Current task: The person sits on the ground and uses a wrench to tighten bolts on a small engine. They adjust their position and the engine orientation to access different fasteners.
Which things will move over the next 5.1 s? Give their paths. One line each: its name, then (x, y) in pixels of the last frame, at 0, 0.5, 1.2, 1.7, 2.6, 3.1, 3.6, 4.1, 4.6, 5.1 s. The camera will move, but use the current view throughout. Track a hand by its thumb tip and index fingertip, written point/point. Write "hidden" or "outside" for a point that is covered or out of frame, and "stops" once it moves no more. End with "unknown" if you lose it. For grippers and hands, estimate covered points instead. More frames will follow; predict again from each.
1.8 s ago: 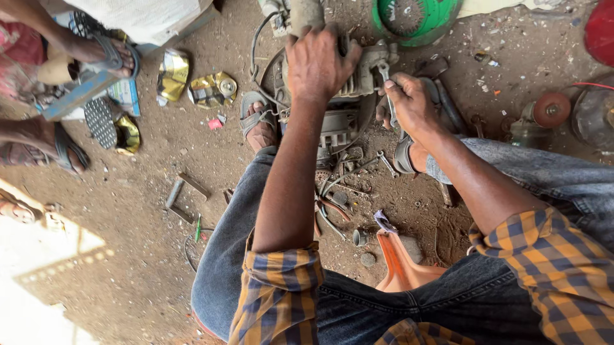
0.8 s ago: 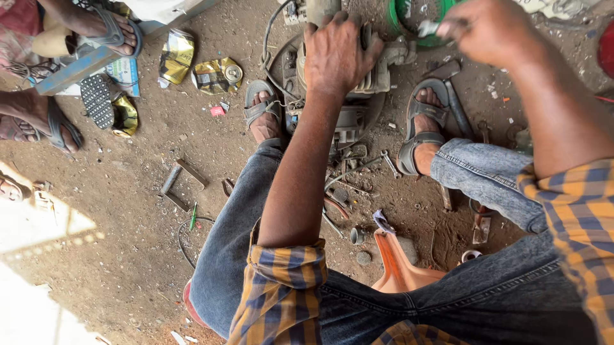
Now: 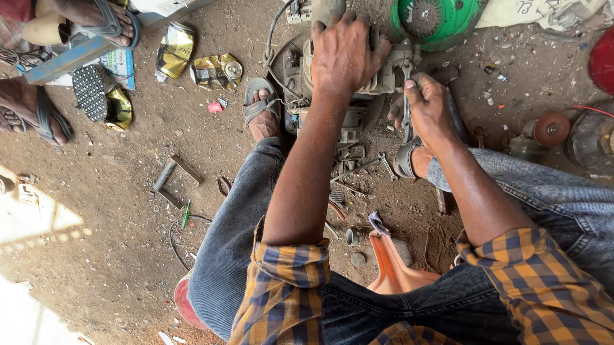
silver open-ended wrench: (407, 101) (398, 99) (418, 87) (445, 64) (405, 100) (412, 103) (438, 73) (415, 104) (415, 101) (409, 98)
right hand: (407, 84)/(403, 94) (399, 79)/(393, 85) (411, 73)/(411, 87) (439, 57)/(433, 58) (404, 88)/(398, 94) (410, 80)/(404, 88) (430, 68)/(429, 75) (414, 85)/(410, 95) (411, 79)/(407, 91) (410, 78)/(404, 91)

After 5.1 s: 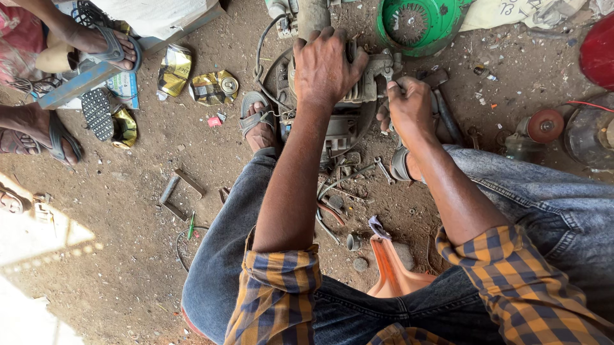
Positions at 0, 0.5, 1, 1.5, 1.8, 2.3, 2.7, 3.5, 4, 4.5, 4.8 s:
silver open-ended wrench: (390, 101) (398, 102) (392, 102) (390, 100) (399, 89) (416, 89) (402, 101) (395, 104) (396, 103) (423, 69) (410, 88)
right hand: (389, 81)/(386, 94) (393, 80)/(390, 92) (392, 84)/(386, 94) (388, 80)/(386, 95) (393, 77)/(393, 88) (405, 81)/(406, 91) (397, 85)/(395, 98) (391, 81)/(389, 95) (393, 74)/(393, 81) (415, 72)/(415, 81) (404, 85)/(402, 79)

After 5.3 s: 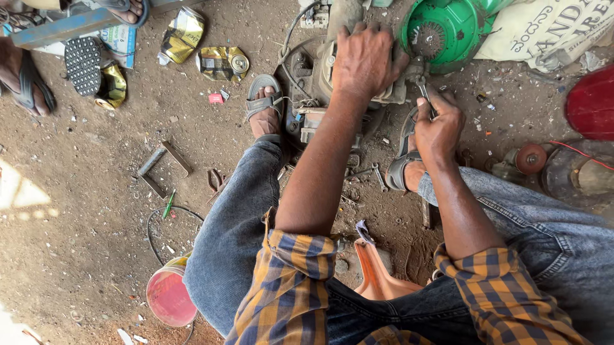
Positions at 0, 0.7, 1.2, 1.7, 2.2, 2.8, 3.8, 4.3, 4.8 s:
silver open-ended wrench: (427, 101) (442, 80) (447, 101) (433, 101) (427, 105) (419, 109) (423, 104) (440, 94) (458, 91)
left hand: (405, 55)/(380, 45) (404, 52)/(379, 44) (406, 56)/(380, 46) (388, 64)/(372, 49) (414, 127)/(415, 106) (414, 124)/(415, 103) (416, 126)/(415, 101) (417, 122)/(418, 96) (418, 119)/(420, 93)
right hand: (420, 103)/(422, 91) (437, 85)/(435, 77) (439, 99)/(442, 90) (430, 99)/(434, 86) (426, 112)/(427, 88) (413, 111)/(413, 96) (415, 114)/(414, 103) (437, 102)/(438, 94) (457, 97)/(461, 92)

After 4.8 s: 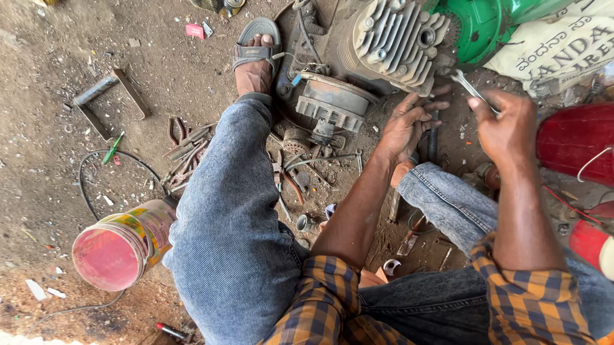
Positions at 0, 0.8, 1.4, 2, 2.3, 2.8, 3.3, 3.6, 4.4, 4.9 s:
silver open-ended wrench: (477, 95) (450, 99) (471, 88) (480, 87) (484, 86) (469, 92) (492, 94) (469, 96) (440, 101) (429, 101)
left hand: (423, 114)/(433, 86) (428, 117)/(437, 89) (429, 116)/(438, 81) (427, 111)/(436, 80) (430, 112)/(438, 80) (429, 114)/(438, 83) (429, 113)/(439, 82) (430, 112)/(439, 81) (426, 110)/(440, 91) (419, 102)/(418, 114)
right hand: (474, 101)/(478, 96) (446, 117)/(458, 89) (479, 95)/(478, 88) (481, 97)/(490, 90) (482, 94)/(485, 89) (467, 100)/(470, 97) (500, 105)/(498, 92) (475, 104)/(477, 93) (438, 103)/(438, 98) (431, 92)/(433, 93)

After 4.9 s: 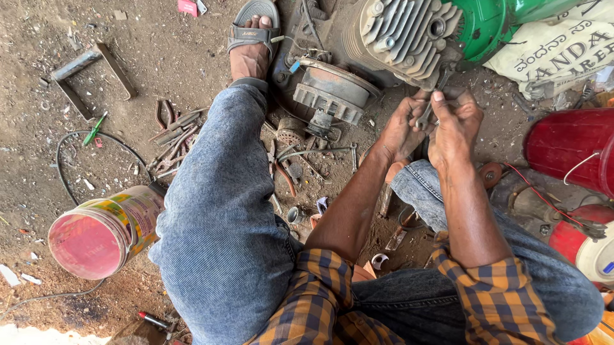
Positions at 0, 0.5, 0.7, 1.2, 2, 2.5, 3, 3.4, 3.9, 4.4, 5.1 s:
silver open-ended wrench: (433, 99) (436, 101) (439, 99) (443, 96) (453, 96) (444, 84) (450, 81) (438, 91) (426, 87) (459, 76) (442, 88)
left hand: (420, 99)/(418, 112) (417, 100)/(436, 100) (415, 98)/(435, 93) (415, 98)/(438, 92) (403, 97)/(437, 100) (402, 96)/(425, 91) (413, 92)/(429, 78) (411, 88)/(420, 76) (378, 83)/(382, 102) (403, 83)/(426, 70) (395, 92)/(416, 90)
right hand: (436, 90)/(438, 90) (433, 94)/(437, 86) (438, 93)/(445, 91) (448, 85)/(445, 89) (452, 83)/(452, 84) (438, 77)/(442, 80) (445, 76)/(449, 80) (437, 89)/(437, 87) (431, 81)/(432, 83) (454, 72)/(452, 71) (438, 83)/(437, 83)

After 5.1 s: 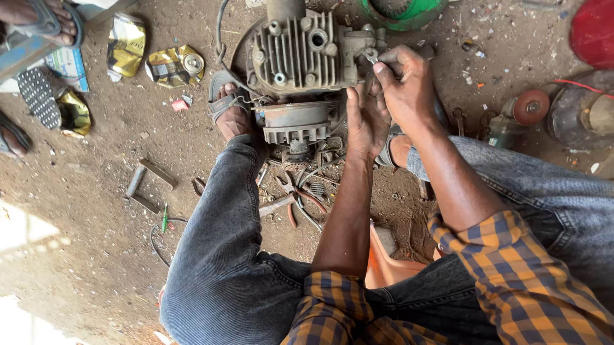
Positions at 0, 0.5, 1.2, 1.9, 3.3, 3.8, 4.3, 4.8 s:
silver open-ended wrench: (384, 70) (388, 61) (393, 84) (388, 90) hidden (444, 78) (431, 115) (422, 123)
left hand: (347, 94)/(374, 77) (338, 96)/(385, 71) (345, 96)/(390, 83) (348, 96)/(389, 86) (348, 93)/(379, 71) (374, 158)/(366, 160) (372, 159)/(370, 168) (367, 167)/(365, 171)
right hand: (377, 68)/(377, 68) (380, 56)/(385, 58) (386, 69)/(389, 71) (385, 63)/(389, 69) (417, 61)/(422, 53) (445, 62)/(441, 71) (431, 95)/(428, 108) (422, 112)/(420, 123)

